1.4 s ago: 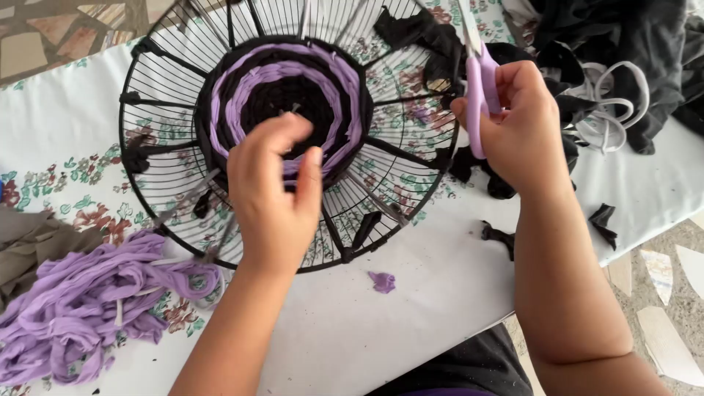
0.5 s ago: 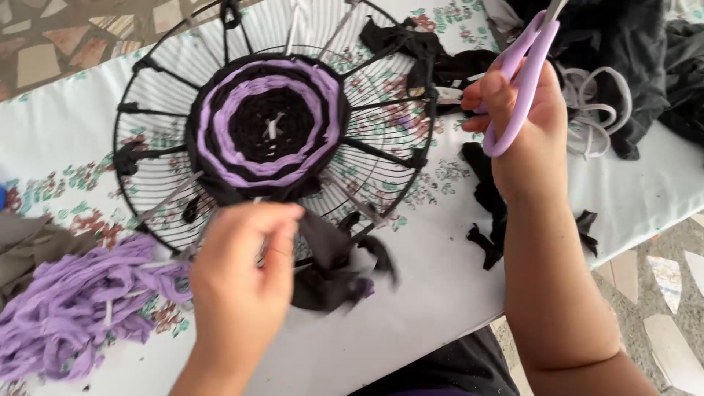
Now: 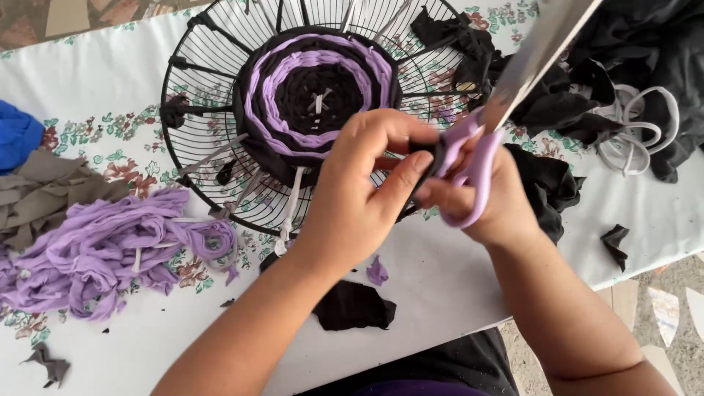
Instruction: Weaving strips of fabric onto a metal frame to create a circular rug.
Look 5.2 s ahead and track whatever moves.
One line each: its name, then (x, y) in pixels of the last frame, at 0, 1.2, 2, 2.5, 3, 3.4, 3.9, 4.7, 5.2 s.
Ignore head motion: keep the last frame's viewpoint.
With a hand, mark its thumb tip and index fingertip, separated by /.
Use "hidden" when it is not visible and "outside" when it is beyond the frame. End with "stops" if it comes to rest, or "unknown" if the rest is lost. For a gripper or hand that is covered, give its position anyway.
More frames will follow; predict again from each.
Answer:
purple-handled scissors: (493, 116) (532, 86) (554, 82) (545, 89) (522, 123) (506, 106) (409, 133) (449, 105) (527, 140)
black fabric strip with white lettering: (347, 297) (202, 232) (271, 199) (270, 195) (265, 196) (261, 198) (230, 208) (215, 207) (283, 202)
plain black fabric strip: (544, 187) (544, 187) (544, 187) (544, 187) (544, 187) (544, 187) (544, 187) (544, 187) (536, 211)
left hand: (427, 151)/(420, 143) (362, 191)/(351, 153) (441, 204)/(438, 159) (428, 174)/(429, 168) (418, 164)/(415, 168) (404, 147)/(405, 141) (355, 116)/(352, 107) (342, 135)/(338, 124) (238, 259)/(224, 251)
right hand: (427, 192)/(429, 148) (449, 156)/(460, 132) (463, 153)/(483, 125) (456, 159)/(476, 125) (433, 178)/(459, 152) (440, 172)/(461, 130) (414, 181)/(451, 136) (435, 155)/(472, 135) (539, 175)/(557, 161)

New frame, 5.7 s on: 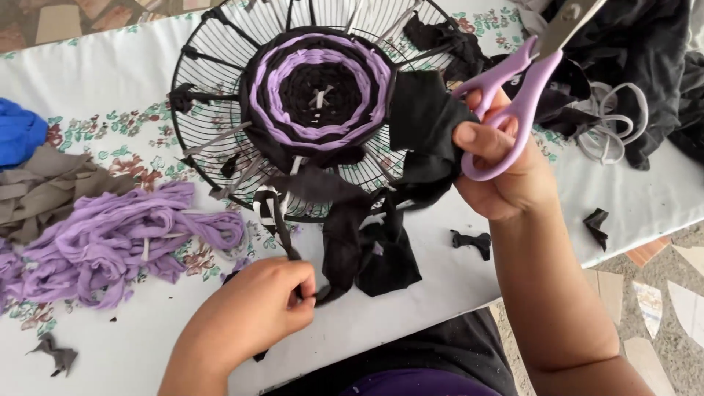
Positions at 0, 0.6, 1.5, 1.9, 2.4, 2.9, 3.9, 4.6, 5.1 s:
purple-handled scissors: (547, 46) (543, 30) (512, 62) (449, 76) (448, 86) (627, 107) (536, 100) (497, 107) (402, 184)
black fabric strip with white lettering: (319, 220) (287, 293) (388, 251) (402, 199) (390, 190) (557, 5) (545, 136) stops
plain black fabric strip: (418, 181) (424, 196) (420, 206) (416, 241) (408, 239) (451, 182) (372, 177) (362, 190) (222, 250)
left hand: (311, 309)/(305, 298) (287, 245)/(268, 254) (362, 249)/(378, 232) (400, 214)/(412, 145) (417, 208)/(393, 120) outside (292, 187)/(285, 147) (297, 175)/(307, 160) (99, 166)/(108, 160)
right hand: (462, 135)/(469, 100) (472, 108)/(475, 99) (431, 169)/(435, 115) (416, 169)/(422, 130) (412, 171)/(414, 134) (494, 148)/(519, 122) (443, 179)/(464, 141) (430, 205)/(428, 155) (384, 257)/(378, 207)

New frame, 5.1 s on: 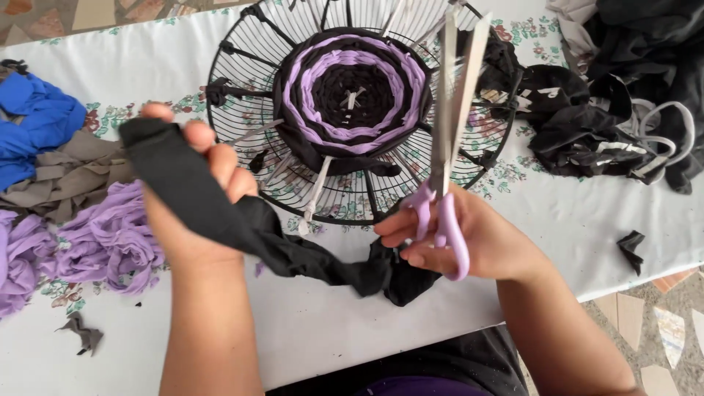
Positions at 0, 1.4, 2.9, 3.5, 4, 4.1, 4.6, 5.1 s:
purple-handled scissors: (440, 185) (433, 167) (472, 110) (363, 213) (344, 199) (345, 179) (347, 207) (345, 205)
plain black fabric strip: (269, 236) (351, 251) (384, 213) (277, 203) (283, 199) (291, 198) stops
left hand: (153, 145)/(162, 140) (355, 205)/(358, 151) (370, 179)/(370, 168) (195, 135)/(202, 131) (220, 127)/(231, 127) (234, 129)/(244, 128) (250, 130)/(253, 137) (245, 126)/(251, 128)
right hand: (416, 258)/(413, 206) (386, 257)/(380, 201) (417, 184)/(421, 161) (379, 273)/(382, 248) (358, 248)/(359, 230) (357, 230)/(358, 213) (360, 263)/(360, 239) (353, 251)/(364, 244)

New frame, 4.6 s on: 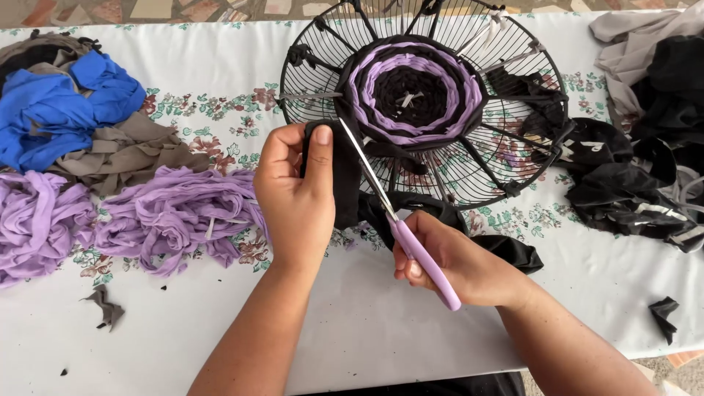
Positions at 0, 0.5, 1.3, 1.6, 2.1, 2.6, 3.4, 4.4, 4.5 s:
purple-handled scissors: (393, 218) (390, 216) (408, 228) (417, 243) (434, 253) (440, 271) (438, 281) (490, 191) (478, 183)
plain black fabric strip: (352, 198) (347, 201) (342, 207) (346, 220) (374, 226) (380, 240) (390, 249) (413, 243) (414, 242)
left hand: (326, 133)/(323, 140) (319, 129)/(320, 132) (329, 159)/(313, 107) (343, 200)/(327, 128) (374, 223)/(355, 159) (370, 242)/(348, 155) (374, 273)/(370, 178) (405, 257)/(392, 180) (406, 252)/(386, 184)
right hand: (400, 272)/(399, 251) (394, 260)/(400, 257) (416, 268)/(426, 262) (427, 286)/(440, 273) (451, 299)/(457, 285) (453, 315)/(466, 293) (453, 323)/(469, 299) (449, 258)/(449, 225) (442, 251)/(450, 212)

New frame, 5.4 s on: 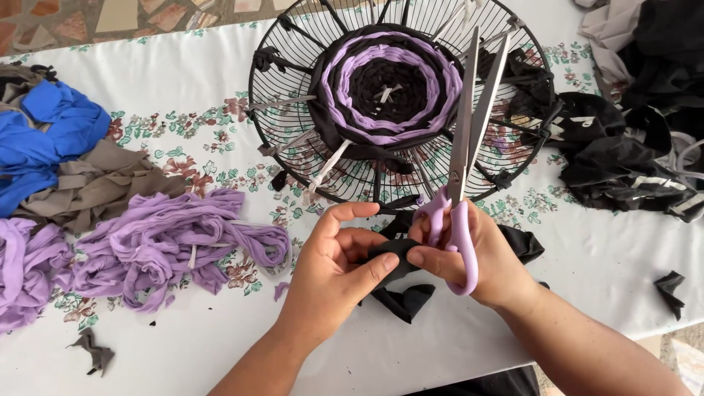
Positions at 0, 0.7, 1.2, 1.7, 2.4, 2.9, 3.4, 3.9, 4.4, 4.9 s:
purple-handled scissors: (455, 189) (457, 192) (453, 191) (461, 191) (380, 230) (386, 233) (504, 244) (548, 184) stops
plain black fabric strip: (398, 262) (394, 262) (395, 261) (396, 263) (358, 265) (361, 264) (379, 262) (393, 259) (406, 260) (382, 257)
left hand: (394, 262)/(375, 210) (396, 262)/(369, 197) (389, 251)/(377, 232) (395, 257)/(397, 235) (324, 223)/(320, 211) (336, 228)/(331, 225) (332, 223)/(318, 189) (346, 233)/(336, 210) (381, 253)/(341, 230) (364, 243)/(361, 239)
right hand: (415, 258)/(426, 224) (418, 258)/(417, 235) (405, 252)/(423, 241) (412, 254)/(429, 237) (390, 278)/(422, 232) (392, 265)/(432, 240) (532, 294)/(525, 229) (594, 214)/(594, 196) (541, 219)/(543, 222) (397, 212)/(385, 219)

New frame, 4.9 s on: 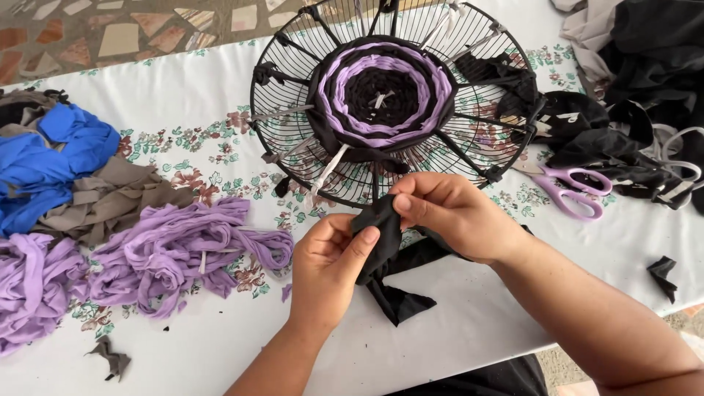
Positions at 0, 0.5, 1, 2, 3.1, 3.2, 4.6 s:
plain black fabric strip: (391, 247) (425, 225) (427, 232) (419, 234) stops
left hand: (373, 235)/(369, 232) (414, 235)/(409, 201) (384, 158)/(385, 159) (418, 191)/(405, 162) (399, 184)/(393, 181) (399, 185)/(395, 183) (408, 191)/(412, 179)
right hand: (402, 204)/(391, 212) (452, 161)/(435, 158) (431, 171)/(428, 156) (422, 182)/(421, 177) (436, 179)/(434, 158) (433, 180)/(433, 165) (423, 187)/(424, 181)

